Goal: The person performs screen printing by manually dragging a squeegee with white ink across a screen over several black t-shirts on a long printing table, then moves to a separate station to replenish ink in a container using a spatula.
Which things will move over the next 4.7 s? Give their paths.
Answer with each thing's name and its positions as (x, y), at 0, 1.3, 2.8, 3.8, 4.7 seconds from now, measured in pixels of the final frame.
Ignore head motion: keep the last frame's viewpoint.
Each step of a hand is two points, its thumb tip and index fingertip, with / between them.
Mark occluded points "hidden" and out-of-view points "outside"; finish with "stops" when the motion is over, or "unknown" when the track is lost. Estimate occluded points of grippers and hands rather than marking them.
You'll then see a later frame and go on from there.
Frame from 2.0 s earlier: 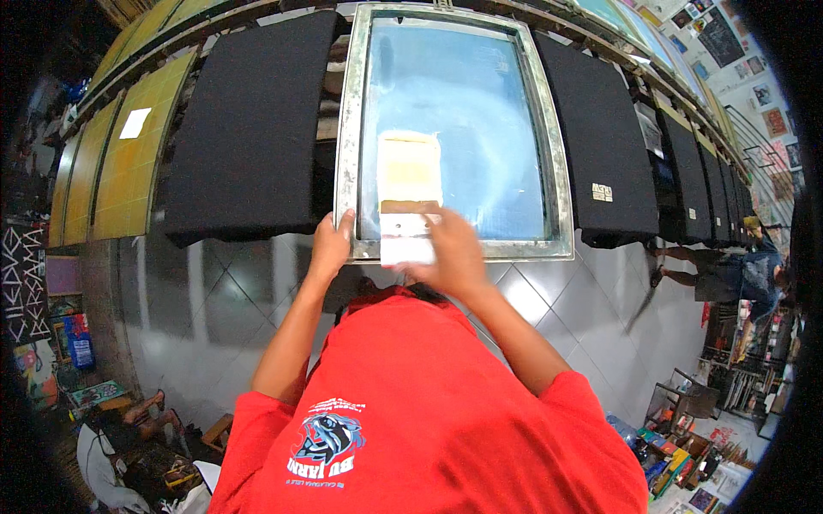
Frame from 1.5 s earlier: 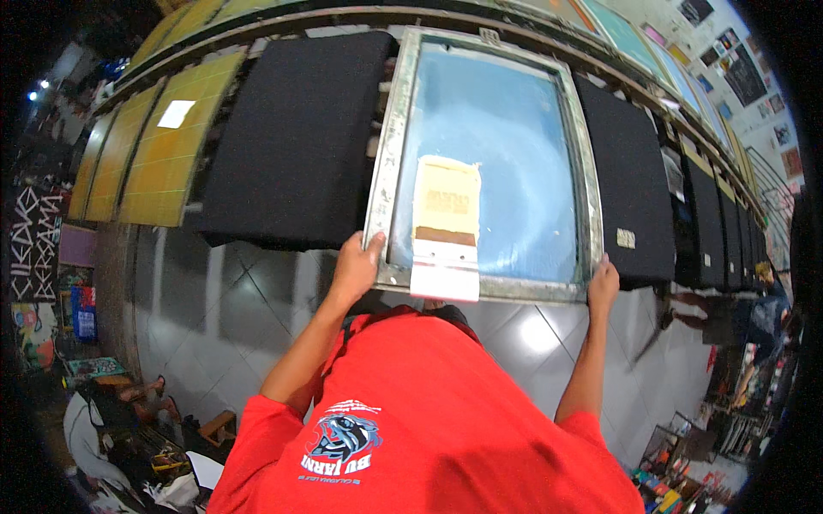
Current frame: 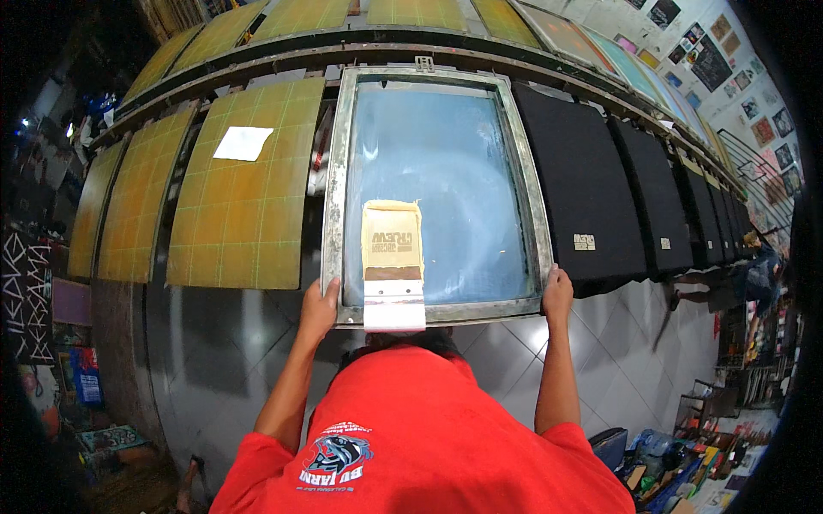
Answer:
metal-handled squeegee: (393, 298) (381, 212) (387, 301) (391, 302) (391, 311)
right hand: (555, 266)/(551, 272) (397, 219)/(396, 212) (401, 301)/(401, 300) (390, 329)/(394, 297) (561, 295)/(554, 303)

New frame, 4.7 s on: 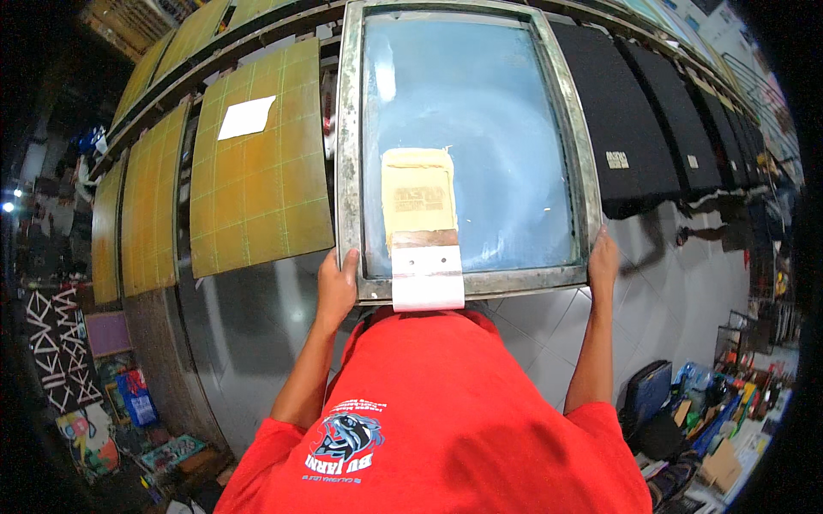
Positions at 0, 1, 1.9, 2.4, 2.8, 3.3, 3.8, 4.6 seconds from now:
metal screen printing frame with blue mesh: (465, 144) (573, 437) (609, 434) (653, 406) (675, 394) (689, 399) (713, 360) (745, 293)
metal-handled squeegee: (427, 270) (472, 429) (518, 398) (577, 383) (605, 374) (635, 368) (669, 335) (710, 294)
left hand: (353, 249)/(353, 251) (493, 393)/(489, 375) (565, 352)/(554, 337) (621, 331)/(611, 319) (645, 321)/(634, 312) (675, 325)/(664, 317) (694, 293)/(679, 290) (722, 247)/(710, 250)
right hand: (603, 227)/(595, 236) outside outside/(470, 513) (545, 507)/(533, 500) (580, 498)/(562, 497) (595, 496)/(580, 493) (653, 455)/(638, 452) (724, 392)/(713, 395)

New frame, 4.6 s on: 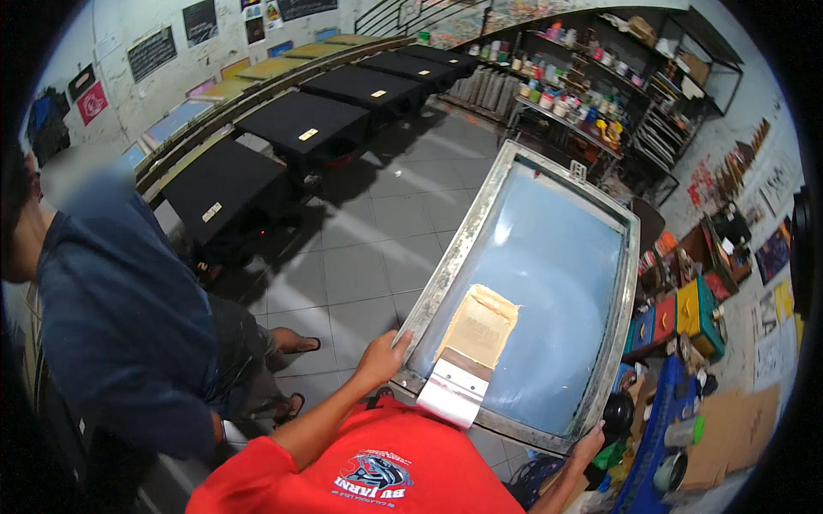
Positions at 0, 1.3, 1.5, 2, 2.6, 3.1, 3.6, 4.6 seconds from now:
metal screen printing frame with blue mesh: (531, 293) (347, 163) (328, 178) (273, 198) (252, 197) stops
metal-handled squeegee: (455, 388) (383, 278) (358, 295) (291, 343) (266, 336) (264, 343) (263, 331) (262, 327)
left hand: (409, 331)/(402, 340) (303, 269)/(315, 284) (282, 291)/(296, 305) (228, 332)/(248, 339) (204, 321)/(219, 327) (200, 328)/(216, 338) (199, 316)/(216, 322) (203, 313)/(220, 321)
right hand: (603, 419)/(591, 421) (482, 165)/(488, 184) (453, 167)/(456, 185) (378, 174)/(381, 190) (348, 171)/(350, 185) (345, 172)/(347, 185) stops

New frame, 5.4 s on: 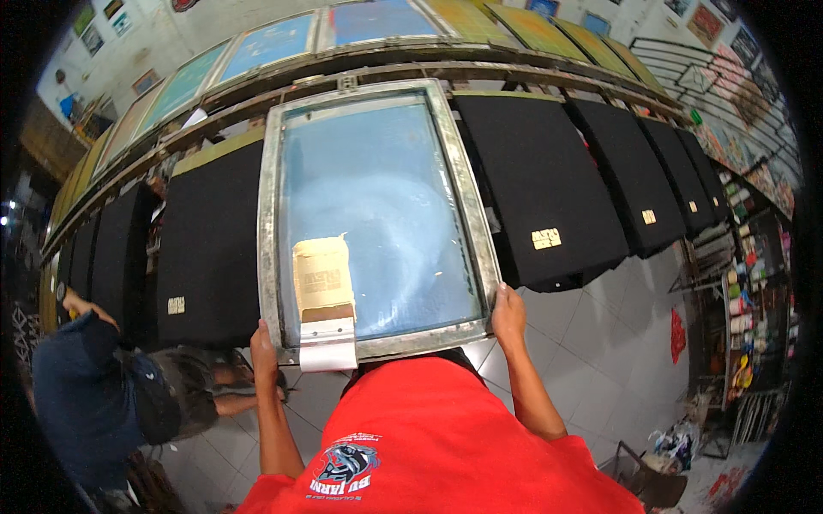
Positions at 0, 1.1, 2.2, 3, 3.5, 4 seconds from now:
metal screen printing frame with blue mesh: (373, 218) (373, 215) (339, 215) stops
metal-handled squeegee: (328, 338) (328, 317) (275, 280) stops
small metal wrench: hidden hidden (429, 371) (406, 344) (400, 346) hidden
left hand: (261, 320)/(275, 325) (262, 311)/(276, 325) (289, 393)/(291, 395) (394, 346)/(402, 339) (397, 341)/(398, 339) (338, 263)/(332, 259)
right hand: (504, 285)/(497, 291) (504, 275)/(496, 286) (480, 414)/(482, 410) (444, 446)/(447, 443) (507, 409)/(506, 406) (486, 391)/(486, 387)

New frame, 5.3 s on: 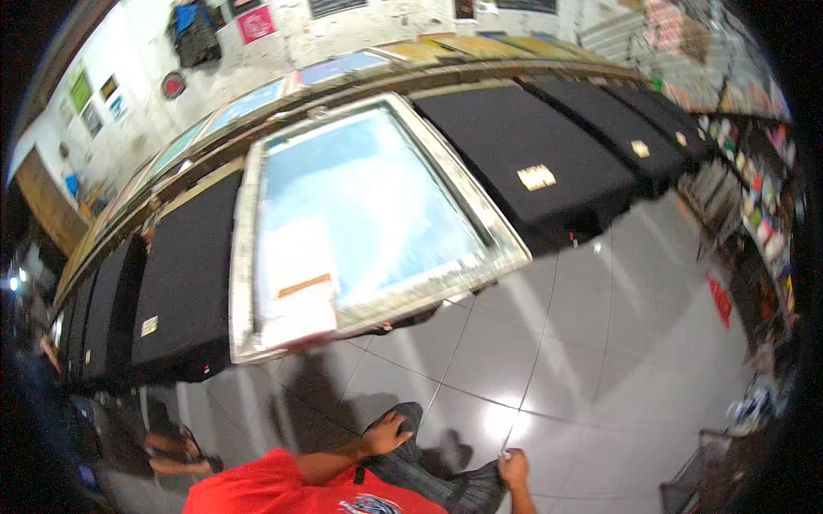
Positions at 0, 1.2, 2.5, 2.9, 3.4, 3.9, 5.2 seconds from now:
metal screen printing frame with blue mesh: (363, 212) (376, 220) (381, 213) (383, 212) (386, 211) (386, 215) (379, 220)
metal-handled squeegee: (306, 311) (306, 311) (364, 271) (353, 273) (331, 237) (344, 305) (304, 313)
left hand: (409, 430)/(401, 417) (250, 311)/(259, 320) (256, 308)/(261, 316) unknown
right hand: (502, 456)/(509, 454) (357, 332)/(358, 277) (299, 250)/(299, 242) (295, 262)/(296, 256) (295, 229)/(296, 226) (306, 294)/(300, 286) (363, 288)/(383, 233)

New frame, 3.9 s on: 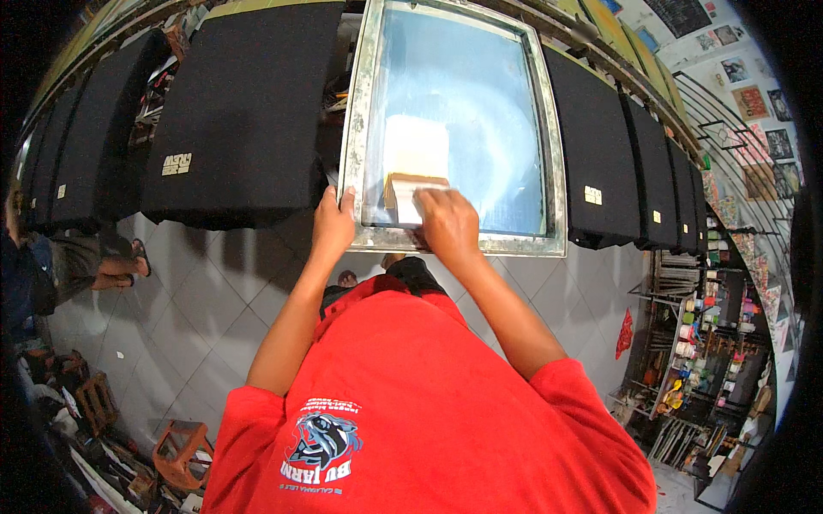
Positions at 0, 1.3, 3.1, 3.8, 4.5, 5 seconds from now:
metal screen printing frame with blue mesh: (455, 118) (447, 118) (379, 132) (383, 129) (353, 132) (352, 131)
metal-handled squeegee: (413, 199) (416, 220) (323, 217) (327, 217) (302, 223) (300, 225)
left hand: (349, 188)/(344, 193) (342, 185)/(336, 190) (267, 193)/(272, 200) (271, 193)/(276, 197) (227, 214)/(224, 211) (225, 214)/(225, 218)
right hand: (426, 207)/(425, 200) (474, 225)/(508, 195) (485, 209)/(476, 220) (489, 205)/(479, 217) (455, 212)/(450, 213) (455, 212)/(449, 215)

